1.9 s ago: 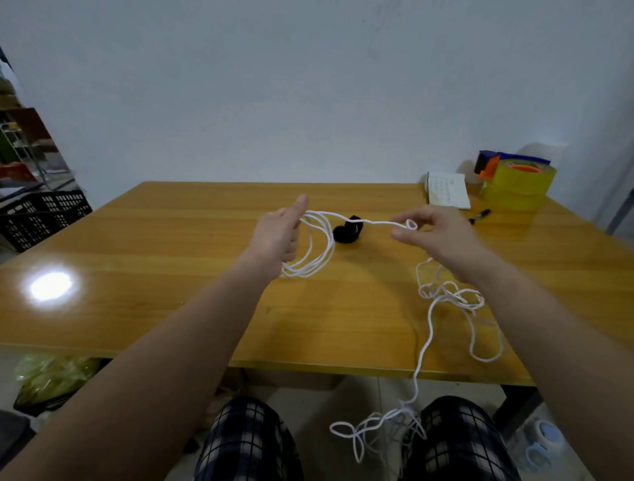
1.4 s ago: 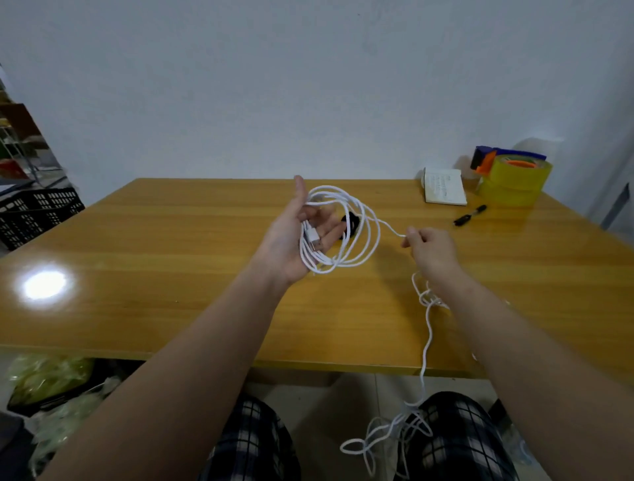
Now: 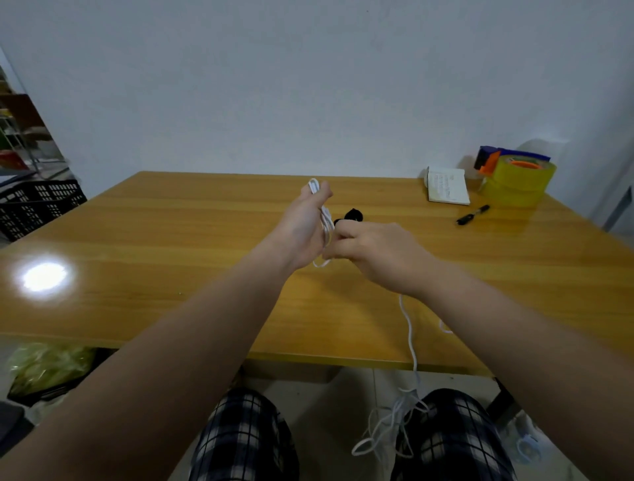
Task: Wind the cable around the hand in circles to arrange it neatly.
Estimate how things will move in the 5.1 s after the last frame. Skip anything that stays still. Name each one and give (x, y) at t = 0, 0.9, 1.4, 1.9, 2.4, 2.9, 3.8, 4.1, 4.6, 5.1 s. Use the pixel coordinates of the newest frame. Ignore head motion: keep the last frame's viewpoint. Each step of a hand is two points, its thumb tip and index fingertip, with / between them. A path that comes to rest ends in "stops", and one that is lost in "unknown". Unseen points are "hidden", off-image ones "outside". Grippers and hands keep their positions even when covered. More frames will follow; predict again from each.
white USB cable: (327, 223) (365, 240) (347, 241) (354, 265) (365, 275) (291, 227) (364, 261) (343, 237) (300, 212) (333, 213)
left hand: (326, 185)/(331, 193) (356, 221)/(352, 243) (366, 231)/(346, 263) (351, 206)/(340, 234) (351, 216)/(350, 236) (261, 192)/(248, 209) (348, 194)/(352, 219) (313, 184)/(322, 201) (272, 169)/(283, 181) (316, 175)/(329, 189)
right hand: (347, 261)/(327, 262) (347, 251)/(354, 237) (365, 225)/(368, 247) (360, 220)/(371, 253) (356, 209)/(382, 244) (406, 239)/(414, 242) (366, 202)/(364, 240) (351, 218)/(342, 217) (363, 267)/(343, 252) (349, 249)/(334, 253)

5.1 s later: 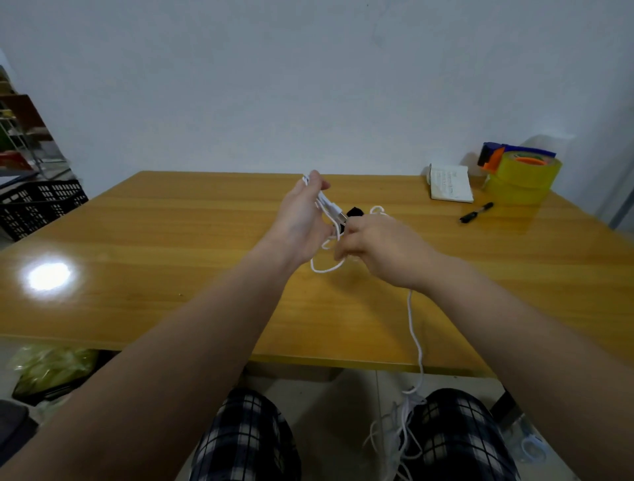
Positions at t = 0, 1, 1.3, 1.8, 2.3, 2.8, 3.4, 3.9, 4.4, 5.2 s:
white USB cable: (333, 212) (337, 248) (331, 266) (347, 274) (351, 245) (346, 236) (345, 218) (359, 210) (359, 255) (352, 255)
left hand: (316, 173)/(329, 188) (336, 194)/(344, 219) (339, 206)/(347, 235) (365, 217)/(352, 248) (346, 215)/(337, 224) (331, 197)/(310, 223) (318, 167)/(307, 199) (323, 170)/(312, 206) (337, 207)/(342, 220) (329, 184)/(344, 200)
right hand: (349, 249)/(334, 253) (347, 241)/(357, 226) (339, 251)/(358, 239) (357, 262)/(366, 242) (357, 241)/(354, 242) (393, 189)/(395, 215) (349, 204)/(342, 203) (341, 222)/(335, 203) (362, 187)/(358, 217) (340, 250)/(344, 229)

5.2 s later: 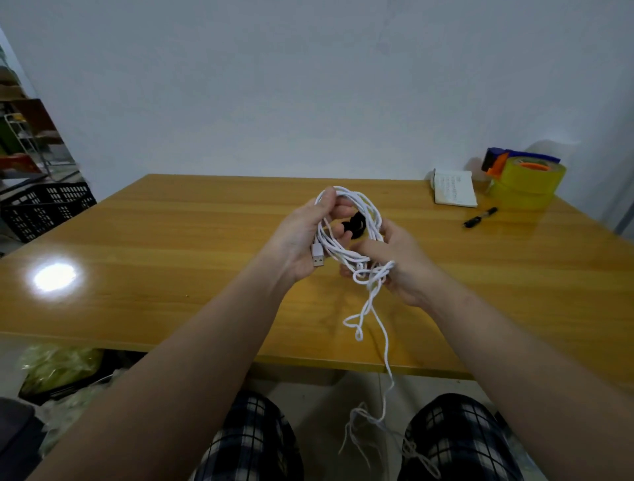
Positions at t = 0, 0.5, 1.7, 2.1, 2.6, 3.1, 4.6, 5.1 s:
white USB cable: (357, 258) (346, 246) (311, 227) (324, 191) (337, 198) (365, 210) (358, 220) (351, 215)
left hand: (335, 188)/(349, 204) (326, 204)/(335, 227) (285, 188)/(300, 208) (292, 145)/(308, 167) (354, 141)/(339, 172) (344, 161)/(337, 185) (299, 182)/(307, 198) (295, 189)/(300, 208)
right hand: (345, 253)/(349, 233) (380, 232)/(377, 234) (386, 254)/(373, 244) (399, 201)/(374, 208) (375, 158)/(368, 168) (380, 175)/(370, 190) (409, 228)/(425, 236) (418, 209)/(416, 231)

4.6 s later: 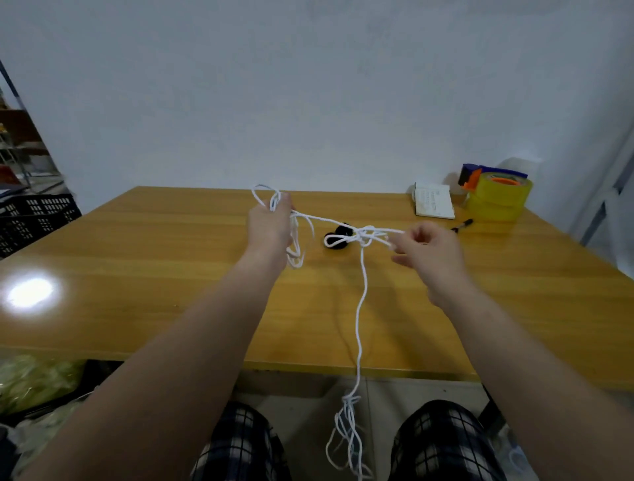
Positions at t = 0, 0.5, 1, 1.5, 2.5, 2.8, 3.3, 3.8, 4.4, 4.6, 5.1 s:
white USB cable: (342, 231) (335, 226) (315, 227) (340, 258) (329, 247) (328, 241) (330, 235) (337, 239) (320, 218) (318, 218) (319, 229)
left hand: (286, 195)/(294, 211) (282, 202)/(288, 219) (296, 184)/(304, 202) (345, 202)/(348, 235) (340, 219)/(338, 234) (331, 219)/(326, 235) (315, 216)/(312, 229) (329, 217)/(320, 234) (322, 207)/(310, 221) (319, 214)/(304, 229) (311, 225)/(297, 240)
right hand: (389, 238)/(403, 246) (396, 221)/(393, 241) (353, 240)/(375, 199) (365, 217)/(355, 191) (354, 231)/(342, 228) (346, 244)/(356, 246) (366, 234)/(375, 235) (375, 223)/(393, 235) (397, 236)/(388, 231) (401, 201)/(394, 200) (436, 230)/(427, 229)

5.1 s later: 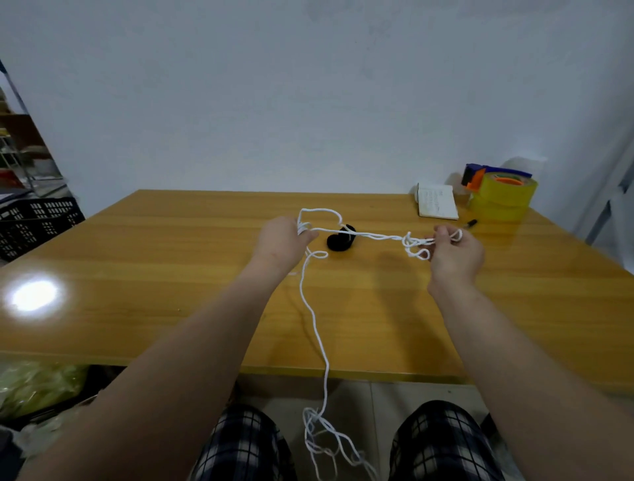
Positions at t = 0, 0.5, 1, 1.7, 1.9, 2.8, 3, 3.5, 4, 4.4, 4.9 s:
white USB cable: (322, 231) (326, 242) (346, 254) (360, 243) (361, 242) (312, 203) (321, 205) (324, 202) (335, 224) (316, 227) (320, 241)
left hand: (314, 227)/(300, 243) (335, 201)/(312, 219) (335, 171)/(336, 201) (345, 183)/(336, 208) (348, 169)/(338, 202) (295, 153)/(306, 167) (318, 159)/(332, 173) (356, 210)/(345, 231) (348, 226)/(328, 234) (311, 198)/(300, 216) (319, 199)/(328, 220)
right hand: (441, 231)/(432, 231) (346, 238)/(344, 222) (331, 224)/(359, 187) (367, 171)/(365, 202) (371, 163)/(375, 196) (352, 257)/(355, 258) (332, 273)/(320, 260) (342, 248)/(347, 252) (388, 229)/(382, 247) (409, 262)/(411, 267) (348, 228)/(343, 232)

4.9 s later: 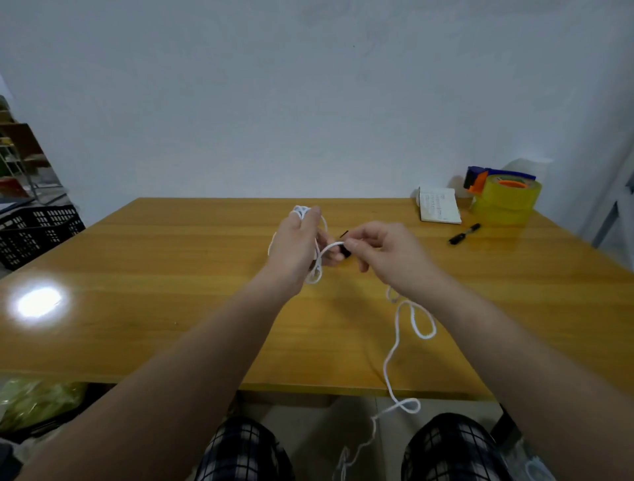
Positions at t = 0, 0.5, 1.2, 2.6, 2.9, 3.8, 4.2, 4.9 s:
white USB cable: (318, 253) (328, 257) (340, 253) (339, 261) (321, 260) (327, 259) (313, 250) (317, 244)
left hand: (317, 209)/(326, 230) (336, 212)/(339, 231) (366, 260)/(333, 272) (321, 220)/(305, 236) (306, 225)/(288, 243) (314, 218)/(296, 237) (306, 211)/(294, 228) (309, 178)/(337, 194)
right hand: (346, 239)/(342, 243) (335, 269)/(331, 269) (372, 238)/(374, 244) (354, 266)/(345, 240) (375, 249)/(365, 232) (372, 214)/(354, 223) (362, 240)/(361, 251) (380, 245)/(389, 262)

